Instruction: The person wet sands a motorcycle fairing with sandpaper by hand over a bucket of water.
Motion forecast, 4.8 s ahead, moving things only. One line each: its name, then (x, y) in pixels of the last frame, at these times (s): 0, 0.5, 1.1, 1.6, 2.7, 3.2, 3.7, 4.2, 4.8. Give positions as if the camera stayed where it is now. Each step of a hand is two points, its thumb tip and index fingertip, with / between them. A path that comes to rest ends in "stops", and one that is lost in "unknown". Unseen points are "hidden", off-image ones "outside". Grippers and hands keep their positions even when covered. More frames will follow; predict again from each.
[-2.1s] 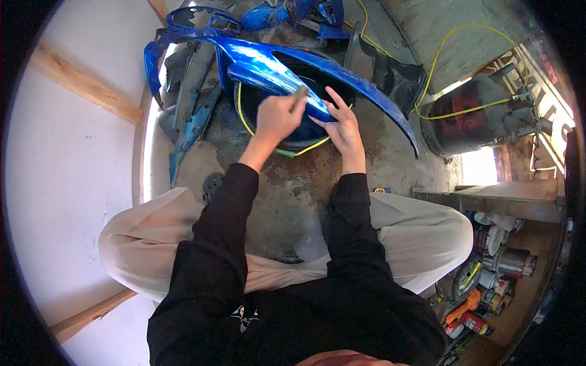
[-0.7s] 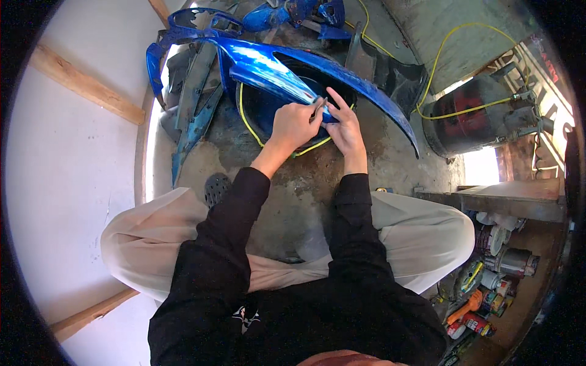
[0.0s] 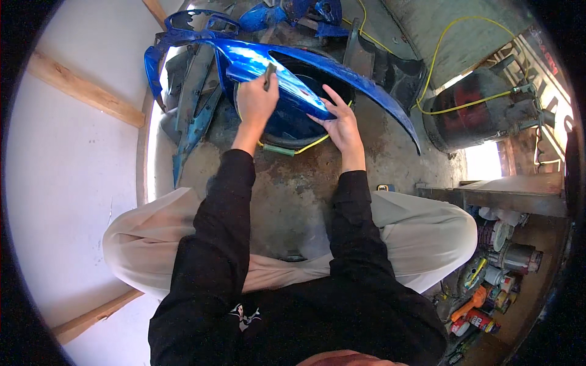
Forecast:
dark folded sandpaper: (270, 72) (289, 82) (327, 110) (324, 107) (333, 115) (317, 103) (331, 114) (310, 95) (282, 115)
left hand: (280, 73)/(276, 81) (298, 85)/(295, 86) (324, 106)/(319, 107) (321, 106)/(319, 103) (328, 111)/(322, 114) (316, 99)/(310, 101) (326, 110)/(325, 108) (309, 93)/(306, 90) (283, 104)/(284, 107)
right hand: (328, 97)/(322, 83) (356, 88)/(324, 83) (361, 91)/(327, 85) (362, 91)/(328, 84) (344, 90)/(327, 84) (346, 90)/(327, 84) (353, 90)/(327, 85) (352, 89)/(327, 83) (322, 92)/(323, 77)

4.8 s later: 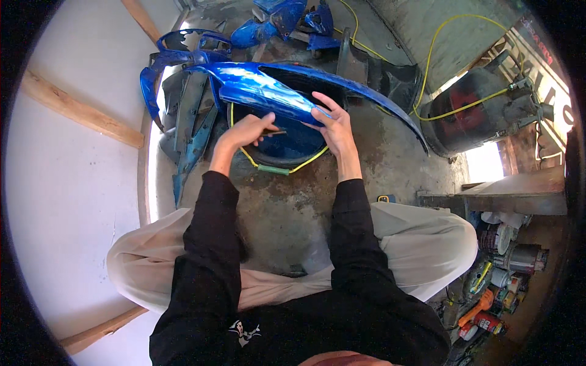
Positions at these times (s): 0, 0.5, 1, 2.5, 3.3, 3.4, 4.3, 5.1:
long forked blue motorcycle fairing: (255, 83) (255, 83) (273, 86) (254, 83) (239, 76) (232, 75) (254, 83) (254, 82)
dark folded sandpaper: (276, 134) (280, 138) (284, 141) (286, 138) (294, 91) (280, 86) (290, 134) (295, 138)
left hand: (275, 122)/(277, 125) (279, 133)/(281, 123) (285, 122)/(291, 122) (274, 135)/(287, 130) (275, 81)/(293, 77) (263, 79)/(279, 72) (278, 126)/(280, 88) (283, 129)/(298, 96)
right hand: (313, 108)/(313, 92) (316, 108)/(314, 95) (329, 105)/(319, 97) (326, 101)/(315, 96) (307, 106)/(307, 102) (308, 108)/(307, 102) (339, 94)/(311, 98) (332, 97)/(312, 99)

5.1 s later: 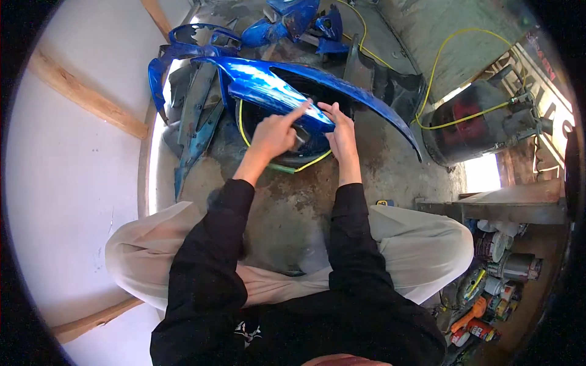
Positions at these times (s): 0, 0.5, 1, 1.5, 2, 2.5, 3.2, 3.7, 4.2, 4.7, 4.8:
long forked blue motorcycle fairing: (264, 81) (261, 81) (262, 81) (261, 82) (261, 81) (257, 77) (263, 82) (262, 82) (252, 76) (256, 79) (265, 83)
dark folded sandpaper: (300, 138) (314, 142) (318, 145) (315, 146) (317, 145) (272, 89) (323, 116) (306, 99) (267, 85) (271, 82) (314, 111)
left hand: (289, 129)/(306, 98) (303, 133)/(320, 106) (305, 139)/(325, 114) (305, 140)/(325, 118) (308, 140)/(325, 119) (275, 97)/(267, 84) (315, 122)/(312, 109) (299, 103)/(295, 105) (269, 94)/(268, 93) (273, 87)/(271, 96) (307, 111)/(302, 116)
right hand: (339, 100)/(319, 102) (350, 99)/(320, 100) (354, 100)/(321, 100) (352, 99)/(319, 100) (351, 99)/(321, 100) (353, 100)/(320, 100) (356, 101)/(321, 100) (330, 106)/(322, 98) (321, 113)/(320, 97) (320, 114)/(318, 98) (325, 116)/(323, 100)

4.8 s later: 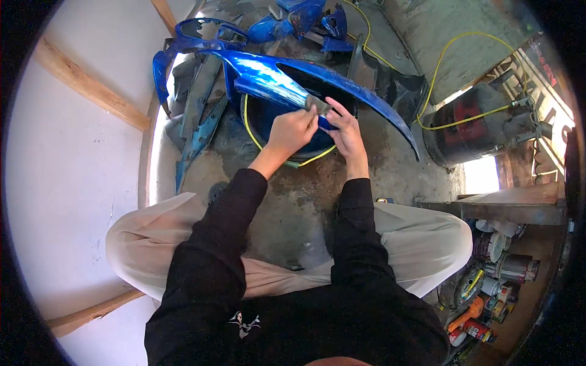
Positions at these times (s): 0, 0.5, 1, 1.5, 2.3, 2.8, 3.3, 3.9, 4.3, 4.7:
dark folded sandpaper: (317, 104) (308, 93) (264, 69) (296, 85) (259, 73) (318, 98) (296, 85) (294, 85) (289, 83) (293, 86)
left hand: (310, 105)/(305, 109) (303, 99)/(299, 103) (276, 77)/(272, 88) (291, 89)/(287, 96) (263, 76)/(259, 72) (312, 109)/(317, 101) (290, 98)/(296, 86) (292, 95)/(293, 85) stops

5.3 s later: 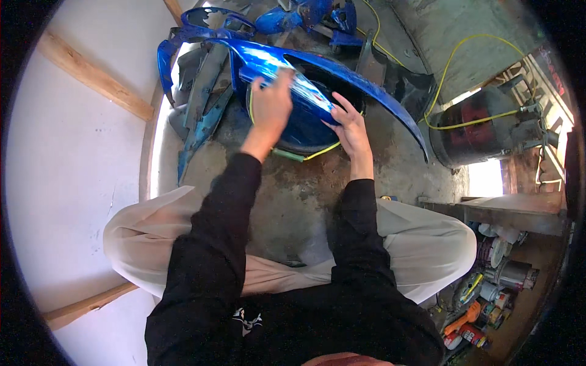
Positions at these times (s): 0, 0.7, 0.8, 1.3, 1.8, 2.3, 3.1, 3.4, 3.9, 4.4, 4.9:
long forked blue motorcycle fairing: (270, 65) (262, 57) (271, 64) (289, 73) (269, 69) (268, 68) (285, 73) (288, 75) (267, 66) stops
dark folded sandpaper: (288, 71) (275, 63) (300, 75) (285, 60) (247, 55) (239, 49) (279, 56) (286, 54) (295, 71) (337, 110) (296, 74)
left hand: (285, 81)/(288, 70) (272, 70)/(273, 59) (293, 81)/(296, 66) (283, 62)/(285, 58) (244, 57)/(245, 53) (244, 51)/(238, 45) (271, 58)/(274, 49) (273, 58)/(278, 50) (289, 82)/(295, 72) (321, 117)/(332, 106) (289, 88)/(299, 76)
right hand: (332, 105)/(332, 91) (328, 105)/(326, 92) (329, 105)/(328, 94) (324, 106)/(322, 95) (322, 106)/(319, 95) (322, 105)/(320, 95) (322, 106)/(321, 94) (323, 105)/(321, 94) (325, 103)/(322, 93) (372, 97)/(332, 91) (372, 97)/(332, 90)

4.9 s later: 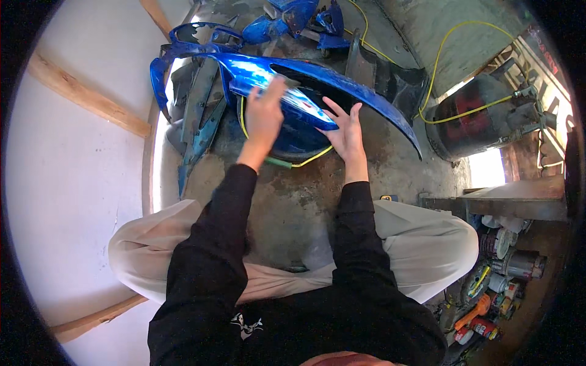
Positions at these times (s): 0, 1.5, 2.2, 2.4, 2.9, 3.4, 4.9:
long forked blue motorcycle fairing: (262, 75) (278, 82) (260, 75) (276, 80) (274, 82) (259, 70) (266, 78)
dark folded sandpaper: (287, 82) (264, 77) (239, 59) (263, 72) (256, 72) (265, 81) (246, 56)
left hand: (281, 97)/(291, 85) (265, 90)/(264, 74) (246, 72)/(241, 59) (264, 84)/(258, 70) (261, 80)/(253, 67) (273, 94)/(265, 77) (251, 64)/(245, 54)
right hand: (364, 100)/(325, 96) (328, 108)/(321, 96) (318, 114)/(315, 102) (319, 116)/(317, 104) (305, 113)/(309, 112) (293, 114)/(307, 118) (292, 111)/(298, 117)

